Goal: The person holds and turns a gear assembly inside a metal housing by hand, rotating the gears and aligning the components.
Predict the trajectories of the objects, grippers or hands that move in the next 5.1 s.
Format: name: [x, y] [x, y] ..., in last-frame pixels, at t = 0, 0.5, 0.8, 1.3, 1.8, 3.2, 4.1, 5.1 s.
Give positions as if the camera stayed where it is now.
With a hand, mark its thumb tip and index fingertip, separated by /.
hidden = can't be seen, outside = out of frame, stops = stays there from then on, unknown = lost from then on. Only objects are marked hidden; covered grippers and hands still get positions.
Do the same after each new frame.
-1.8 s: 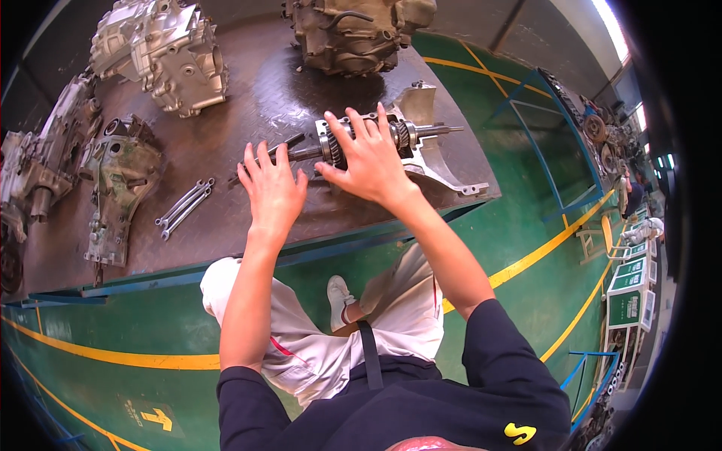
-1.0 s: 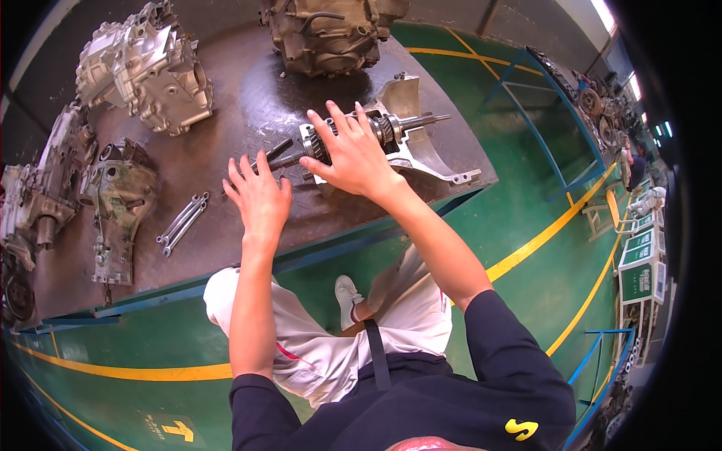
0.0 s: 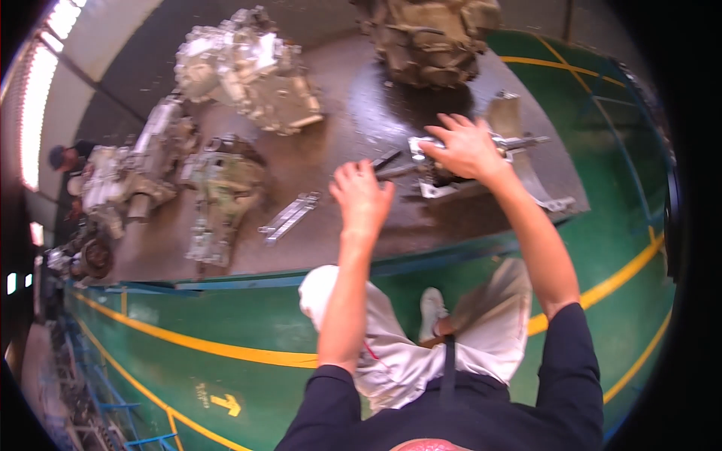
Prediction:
steel gear shaft assembly: [456, 158] [456, 161] [451, 153] [464, 159] [477, 163] [464, 157] [467, 155] [460, 156]
left hand: [387, 185]/[368, 165] [385, 166]/[381, 151] [379, 148]/[373, 140] [459, 135]/[451, 128] [466, 155]/[448, 144] [467, 200]/[459, 178] [451, 149]/[440, 127] [502, 231]/[478, 228]
right hand: [423, 153]/[434, 127] [421, 128]/[438, 121] [427, 148]/[443, 124] [470, 198]/[485, 156] [447, 122]/[445, 112] [484, 177]/[483, 152] [472, 216]/[477, 181] [471, 133]/[474, 113]

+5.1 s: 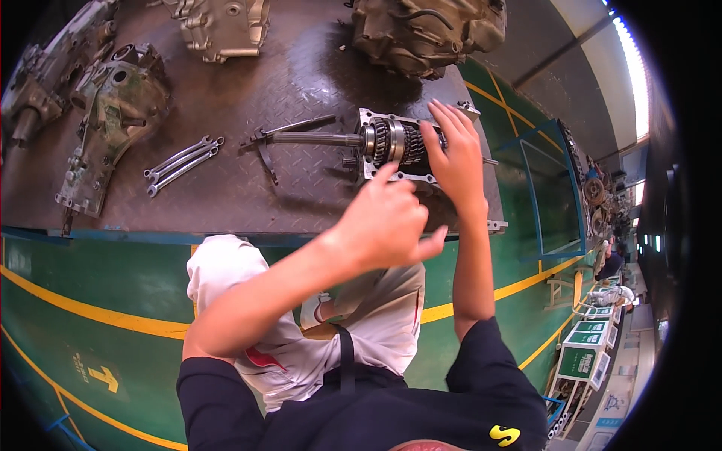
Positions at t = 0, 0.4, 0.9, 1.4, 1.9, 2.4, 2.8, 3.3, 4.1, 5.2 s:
left hand: [433, 234]/[403, 223] [403, 155]/[396, 121] [404, 186]/[384, 165] [392, 142]/[375, 103] [407, 186]/[400, 172] [409, 160]/[395, 135] [421, 179]/[407, 178] [415, 154]/[397, 119] [415, 160]/[397, 119] [390, 160]/[380, 113]
right hand: [425, 123]/[433, 105] [415, 198]/[426, 172] [397, 122]/[411, 103] [419, 220]/[433, 194] [399, 129]/[411, 122] [448, 146]/[460, 131] [392, 137]/[407, 116] [424, 198]/[436, 162] [411, 210]/[421, 190] [423, 182]/[436, 152]

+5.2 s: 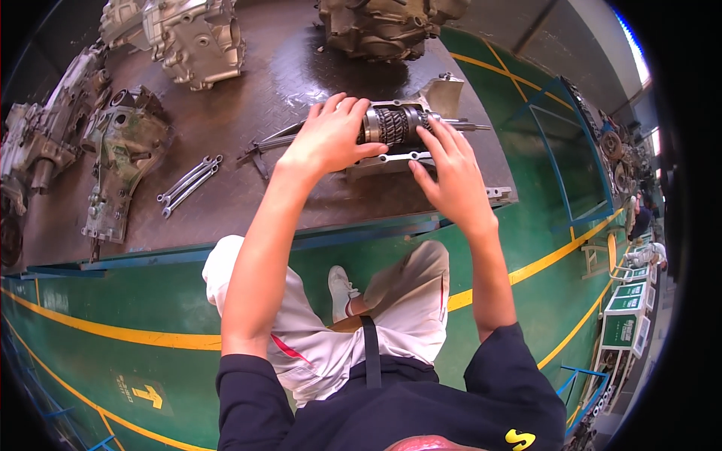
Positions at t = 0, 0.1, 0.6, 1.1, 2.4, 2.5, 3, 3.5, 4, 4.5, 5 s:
steel gear shaft assembly: [388, 125] [388, 126] [393, 126] [388, 128] [379, 130] [374, 130] [375, 130] [374, 130] [377, 129] [391, 129] [392, 128]
left hand: [381, 146]/[363, 102] [371, 148]/[355, 101] [376, 150]/[368, 101] [370, 150]/[357, 103] [271, 149]/[266, 121] [268, 156]/[266, 135] [249, 155]/[248, 140] [262, 151]/[261, 136] [270, 148]/[267, 135] [285, 150]/[284, 136] [280, 145]/[281, 137]
right hand: [417, 161]/[424, 128] [415, 147]/[421, 109] [418, 139]/[423, 107] [414, 141]/[418, 109] [433, 126]/[453, 111] [442, 124]/[458, 107] [468, 139]/[481, 122] [465, 149]/[482, 120] [467, 147]/[483, 121] stops

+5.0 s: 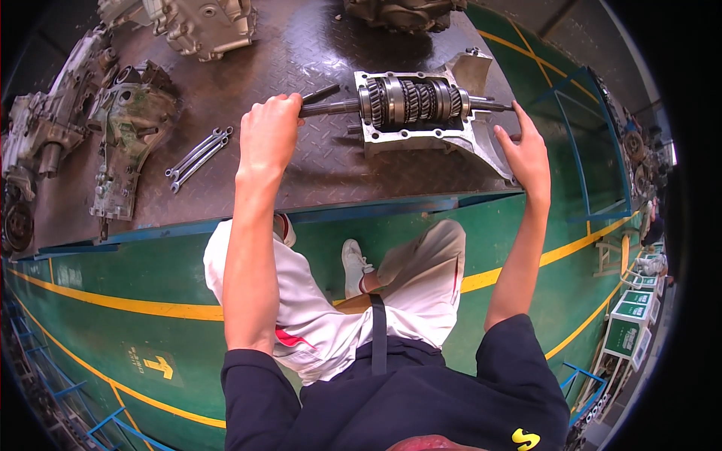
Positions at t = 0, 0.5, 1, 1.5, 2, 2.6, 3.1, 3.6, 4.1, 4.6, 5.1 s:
steel gear shaft assembly: [413, 101] [416, 100] [428, 96] [436, 94] [433, 94] [425, 97] [410, 99] [415, 103] stops
left hand: [293, 116]/[295, 108] [294, 114]/[300, 107] [360, 111]/[351, 97] [370, 107]/[365, 92] [368, 107]/[362, 94] [365, 109]/[360, 92] [356, 106]/[349, 91] [360, 110]/[351, 100] stops
right hand: [497, 128]/[515, 103] [499, 127]/[515, 100] [504, 125]/[518, 100] [505, 124]/[518, 99] [503, 126]/[516, 100] [496, 134]/[507, 100] [497, 112]/[498, 95] [493, 110]/[490, 106] [492, 106]/[493, 112] [460, 114]/[453, 82] [464, 112]/[455, 86]

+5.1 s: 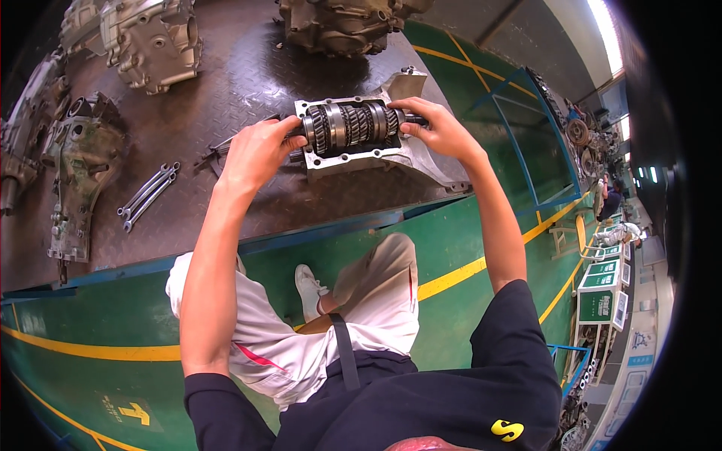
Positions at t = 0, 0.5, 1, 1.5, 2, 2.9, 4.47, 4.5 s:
left hand: [301, 140]/[294, 125] [293, 141]/[286, 120] [276, 144]/[268, 138] [281, 141]/[272, 137] [282, 144]/[271, 141] [288, 158]/[274, 157] [287, 165]/[268, 126] [288, 167]/[269, 126]
right hand: [400, 129]/[390, 105] [396, 123]/[393, 105] [393, 111]/[396, 102] [387, 97]/[402, 122] [380, 91]/[397, 127] [376, 79]/[393, 106] [382, 119]/[389, 104] [382, 123]/[391, 101]

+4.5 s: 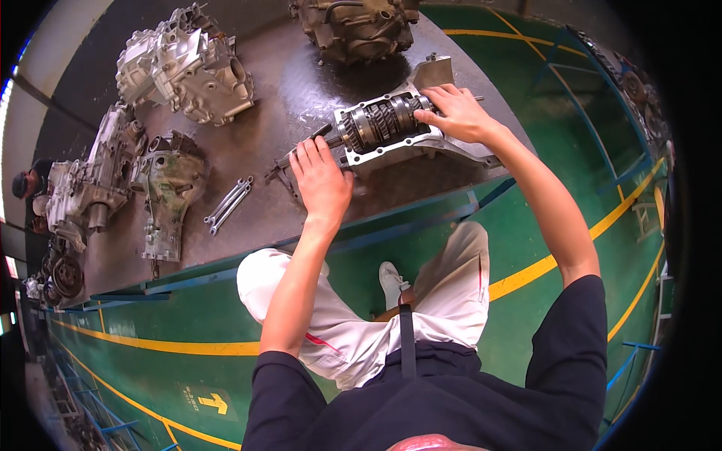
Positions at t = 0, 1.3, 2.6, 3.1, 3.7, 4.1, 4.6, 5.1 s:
left hand: [345, 170]/[319, 137] [381, 100]/[361, 93] [402, 151]/[372, 114] [412, 163]/[389, 125] [424, 179]/[409, 146] stops

